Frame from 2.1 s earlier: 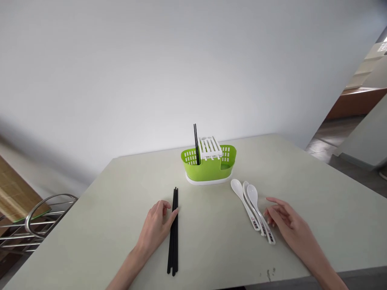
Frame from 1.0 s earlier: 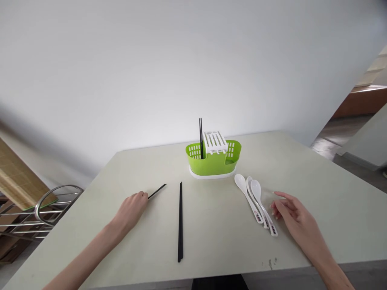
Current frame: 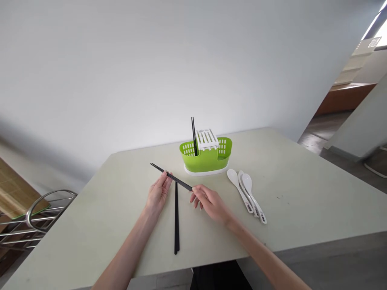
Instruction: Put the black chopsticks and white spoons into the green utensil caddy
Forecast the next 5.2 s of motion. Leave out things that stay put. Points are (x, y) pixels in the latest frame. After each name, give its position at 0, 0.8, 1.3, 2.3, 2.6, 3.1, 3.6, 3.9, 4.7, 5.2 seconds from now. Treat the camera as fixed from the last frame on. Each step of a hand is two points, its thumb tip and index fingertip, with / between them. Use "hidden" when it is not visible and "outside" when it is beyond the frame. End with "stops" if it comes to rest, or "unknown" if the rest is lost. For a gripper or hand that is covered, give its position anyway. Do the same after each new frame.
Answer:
pair of black chopsticks: (174, 178) (164, 174) (164, 175) (165, 173) (164, 173) (162, 169) (170, 126) (186, 136) (191, 138) (191, 138)
left hand: (166, 173)/(167, 172) (160, 172)/(160, 173) (161, 172)/(161, 174) (161, 173)/(161, 173) (161, 173)/(161, 174) (153, 164)/(154, 166) (169, 119)/(165, 122) (189, 131)/(184, 134) (189, 133)/(187, 133) (178, 196)/(171, 197)
right hand: (195, 189)/(191, 196) (184, 179)/(182, 185) (185, 177)/(182, 183) (186, 178)/(183, 181) (186, 179)/(185, 184) (187, 178)/(186, 185) (183, 183)/(184, 182) stops

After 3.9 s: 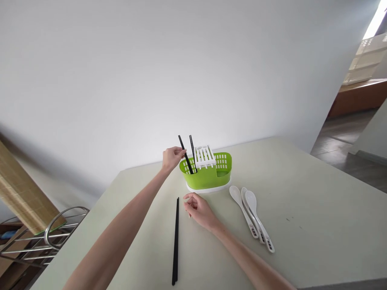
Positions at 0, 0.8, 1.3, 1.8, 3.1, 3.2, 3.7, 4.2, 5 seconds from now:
pair of black chopsticks: (176, 240) (176, 240) (176, 240) (159, 219) (167, 191) (167, 191) (167, 191) (167, 191) (162, 196)
left hand: (188, 149)/(184, 152) (189, 151)/(188, 151) (179, 217)/(173, 218) (153, 230)/(155, 235) (168, 190)/(171, 189) (168, 190)/(171, 190) (165, 189)/(167, 189) (167, 191)/(169, 191) (160, 192)/(162, 192)
right hand: (185, 204)/(184, 201) (185, 203)/(184, 200) (185, 203)/(186, 200) (187, 203)/(188, 201) (184, 201)/(184, 205) (184, 200)/(184, 206) (192, 193)/(188, 196) (191, 195)/(190, 197) (186, 198)/(189, 203)

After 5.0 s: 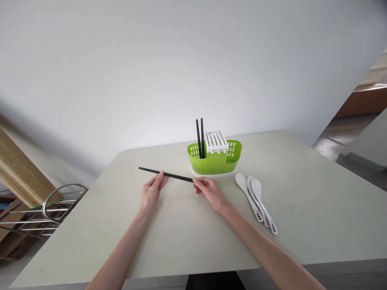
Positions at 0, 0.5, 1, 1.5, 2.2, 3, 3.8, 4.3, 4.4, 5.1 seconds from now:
pair of black chopsticks: (167, 175) (172, 124) (194, 137) stops
white spoon: (263, 206) (263, 206) (263, 206) (263, 206) (263, 206) (261, 199) (206, 174) (175, 135) (179, 137) (190, 148)
left hand: (165, 171)/(166, 172) (176, 124)/(171, 127) (198, 140)/(193, 140) (193, 135)/(190, 136) (167, 172)/(168, 178) (168, 175)/(169, 182) (207, 163)/(197, 175) (176, 130)/(174, 134) (180, 133)/(177, 136) (190, 148)/(190, 147)
right hand: (194, 178)/(194, 184) (195, 176)/(193, 180) (192, 179)/(192, 177) (192, 180)/(192, 178) (240, 180)/(238, 179) (262, 178)/(263, 185) (243, 170)/(235, 171) (285, 191)/(278, 190) (284, 193)/(277, 192) (282, 193)/(276, 194)

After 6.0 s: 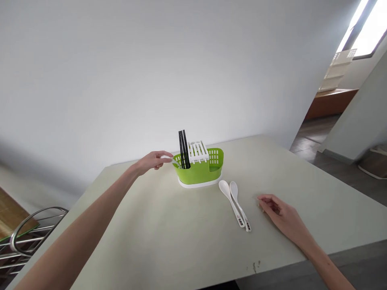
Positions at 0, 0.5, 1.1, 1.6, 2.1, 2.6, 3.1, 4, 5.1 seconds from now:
white spoon: (239, 206) (239, 206) (239, 206) (240, 210) (242, 211) (175, 157) (172, 165) stops
white spoon: (232, 203) (232, 203) (232, 203) (232, 203) (232, 203) (232, 203) (232, 203) (232, 203) (189, 185)
left hand: (173, 161)/(174, 159) (177, 157)/(174, 152) (144, 191)/(144, 194) (141, 200)/(143, 202) stops
right hand: (261, 202)/(259, 202) (260, 202)/(258, 201) (246, 193)/(244, 188) (234, 189)/(233, 187) (235, 187)/(237, 188) (183, 134)/(185, 133) (173, 156)/(173, 159) (187, 178)/(182, 174) (191, 175)/(199, 181)

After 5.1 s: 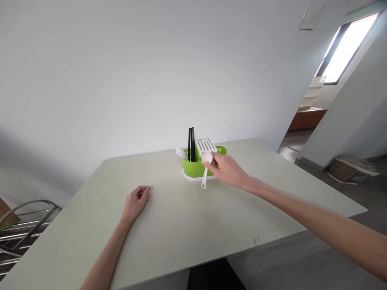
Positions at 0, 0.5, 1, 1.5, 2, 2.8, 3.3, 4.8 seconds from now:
white spoon: (206, 169) (186, 152) (183, 158) (187, 156) (187, 156) (187, 156) (187, 156) hidden
green utensil caddy: (204, 164) (204, 164) (204, 164) (204, 164) (204, 163) (212, 157) stops
left hand: (150, 188)/(150, 191) (150, 188)/(151, 192) (150, 189)/(151, 193) (151, 189)/(151, 193) (150, 191)/(150, 194) (130, 196)/(131, 198) (126, 198)/(128, 201) (127, 216)/(124, 203)
right hand: (205, 162)/(211, 168) (191, 151)/(186, 149) (193, 159)/(183, 158) (198, 165)/(190, 161) (221, 175)/(215, 164) (234, 171)/(224, 159) (234, 171)/(228, 156) (214, 201)/(220, 189)

